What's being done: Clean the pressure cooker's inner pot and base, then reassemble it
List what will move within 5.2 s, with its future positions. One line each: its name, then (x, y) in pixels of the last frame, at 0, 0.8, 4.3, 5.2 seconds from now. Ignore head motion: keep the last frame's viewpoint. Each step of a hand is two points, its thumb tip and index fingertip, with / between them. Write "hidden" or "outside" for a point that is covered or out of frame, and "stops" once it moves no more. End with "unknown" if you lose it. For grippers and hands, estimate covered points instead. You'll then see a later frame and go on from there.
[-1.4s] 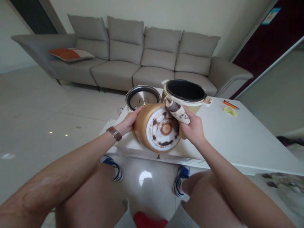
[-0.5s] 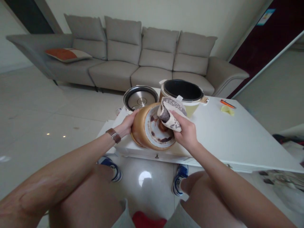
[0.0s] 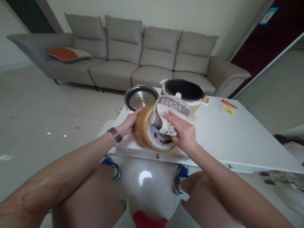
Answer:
golden inner pot: (154, 127) (155, 127) (159, 132) (164, 142)
beige and grey patterned cloth: (170, 115) (172, 113) hidden (221, 141)
right hand: (170, 130)/(162, 116) (177, 127)/(169, 112) unknown

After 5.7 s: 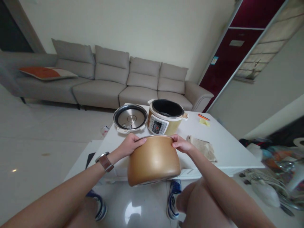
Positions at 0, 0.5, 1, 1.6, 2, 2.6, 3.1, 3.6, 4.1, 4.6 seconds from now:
golden inner pot: (154, 160) (193, 159) (238, 139) (209, 126) (201, 125) (205, 124) stops
pressure cooker base: (166, 117) (166, 117) (166, 117) (166, 117) (166, 117) (166, 117) (166, 118) (173, 120) (176, 120) (178, 124)
left hand: (147, 140)/(134, 149) (135, 131)/(140, 129) (137, 138)/(137, 135) (139, 144)/(139, 141) (139, 144)/(139, 140) (140, 143)/(141, 141) (139, 143)/(141, 141) (145, 132)/(144, 131) (158, 101)/(158, 104) (158, 104)/(159, 106)
right hand: (173, 147)/(166, 144) (211, 157)/(219, 157) (228, 140)/(238, 145) (202, 129)/(206, 131) (195, 127)/(198, 129) (188, 119)/(187, 121) (183, 118)/(183, 119) (185, 125)/(186, 128) (187, 123)/(185, 130) (193, 125)/(191, 131)

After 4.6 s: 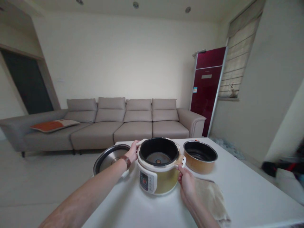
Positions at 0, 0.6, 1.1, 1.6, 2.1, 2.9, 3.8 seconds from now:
beige and grey patterned cloth: (209, 198) (209, 198) (205, 198) (198, 188) (161, 157) (145, 177) (150, 167)
pressure cooker base: (159, 166) (151, 188) (151, 186) (153, 186) (153, 187) (150, 188) (151, 190)
left hand: (140, 142)/(141, 144) (116, 180)/(119, 182) (118, 175)/(120, 175) (118, 175)/(122, 179) (122, 171)/(122, 177) (122, 170)/(121, 179) (124, 171)/(121, 175)
right hand: (178, 164)/(179, 172) (195, 171)/(192, 178) (221, 194)/(223, 197) (201, 181)/(199, 179) (164, 158)/(164, 154) (146, 181)/(146, 182) (155, 160)/(153, 157)

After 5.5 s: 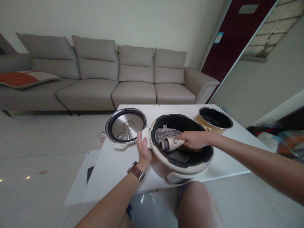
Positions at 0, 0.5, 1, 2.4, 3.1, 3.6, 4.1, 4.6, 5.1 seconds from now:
beige and grey patterned cloth: (169, 139) (169, 134) (182, 142) (181, 142) (168, 115) (167, 123) (177, 127) (188, 132) (184, 142)
left hand: (145, 136)/(148, 134) (145, 136)/(148, 134) (145, 135)/(148, 134) (146, 136)/(147, 136) (145, 136)/(146, 138) stops
right hand: (183, 147)/(178, 150) (167, 132)/(164, 127) (187, 141)/(181, 137) (188, 145)/(183, 142) (180, 122)/(172, 118) (177, 130)/(167, 128) unknown

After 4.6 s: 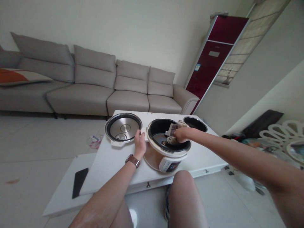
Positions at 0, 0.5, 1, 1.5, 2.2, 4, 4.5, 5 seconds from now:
beige and grey patterned cloth: (175, 132) (171, 136) (174, 137) (163, 136) (164, 127) (160, 134) (170, 129) (162, 136)
left hand: (143, 133)/(143, 136) (143, 132)/(143, 136) (143, 132)/(143, 136) (143, 133)/(143, 136) (142, 134)/(144, 134) (143, 133)/(144, 129) unknown
right hand: (178, 142)/(178, 142) (170, 136)/(168, 135) (175, 138)/(172, 136) (161, 141)/(158, 138) (163, 127)/(162, 122) (159, 138)/(156, 133) (169, 130)/(168, 125) (161, 141)/(155, 135)

